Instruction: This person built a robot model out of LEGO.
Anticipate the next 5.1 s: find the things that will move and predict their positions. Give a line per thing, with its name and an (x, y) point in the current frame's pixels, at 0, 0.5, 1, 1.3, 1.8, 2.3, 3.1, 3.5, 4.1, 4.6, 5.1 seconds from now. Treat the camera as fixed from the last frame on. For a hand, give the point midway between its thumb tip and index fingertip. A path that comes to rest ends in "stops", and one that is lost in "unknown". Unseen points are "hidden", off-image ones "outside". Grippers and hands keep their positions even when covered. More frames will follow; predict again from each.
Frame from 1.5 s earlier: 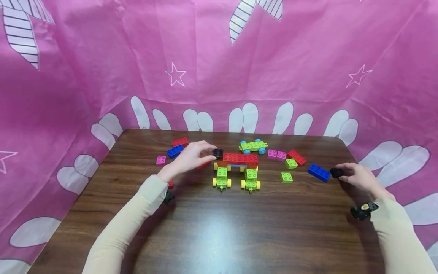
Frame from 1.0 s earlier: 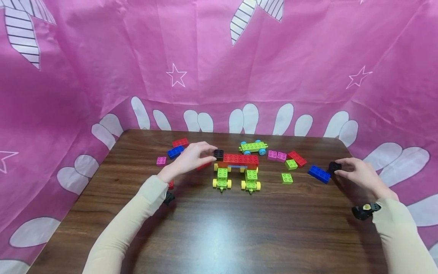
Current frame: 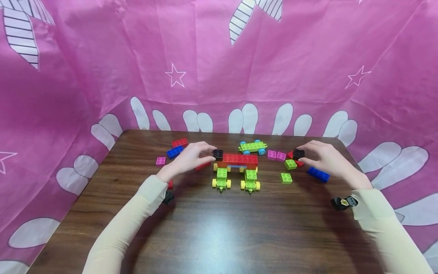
black square brick: (298, 154) (279, 156) (268, 156) (264, 155) (261, 155) (260, 156) stops
right hand: (305, 155) (286, 157) (274, 158) (271, 157) (267, 157) (265, 157) stops

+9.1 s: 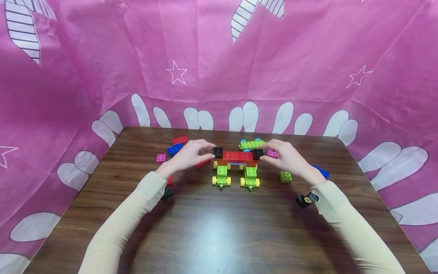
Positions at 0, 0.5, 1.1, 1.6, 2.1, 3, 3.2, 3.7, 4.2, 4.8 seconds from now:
left hand: (219, 153) (217, 152) (207, 155) (198, 159) (189, 160) (188, 166) (189, 166) (187, 164) (187, 165) (185, 155)

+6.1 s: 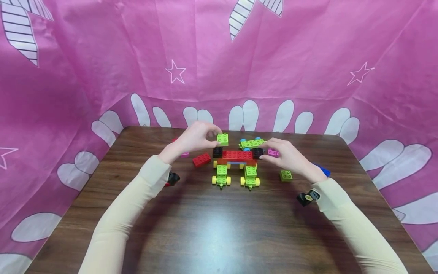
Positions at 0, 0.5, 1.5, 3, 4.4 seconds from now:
lime green square brick: (222, 139) (232, 148) (233, 152) stops
left hand: (224, 139) (235, 147) (236, 152) (240, 152) (235, 153)

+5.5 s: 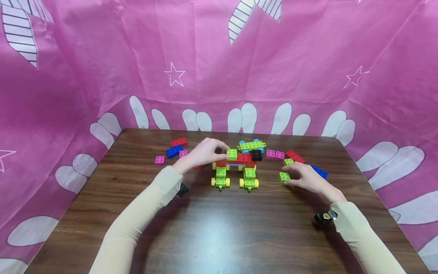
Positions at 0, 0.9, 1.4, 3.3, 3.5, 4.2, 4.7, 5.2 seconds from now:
lime green square brick: (284, 177) (284, 167) (277, 152) (241, 154) stops
right hand: (288, 177) (289, 169) (284, 153) (246, 155) stops

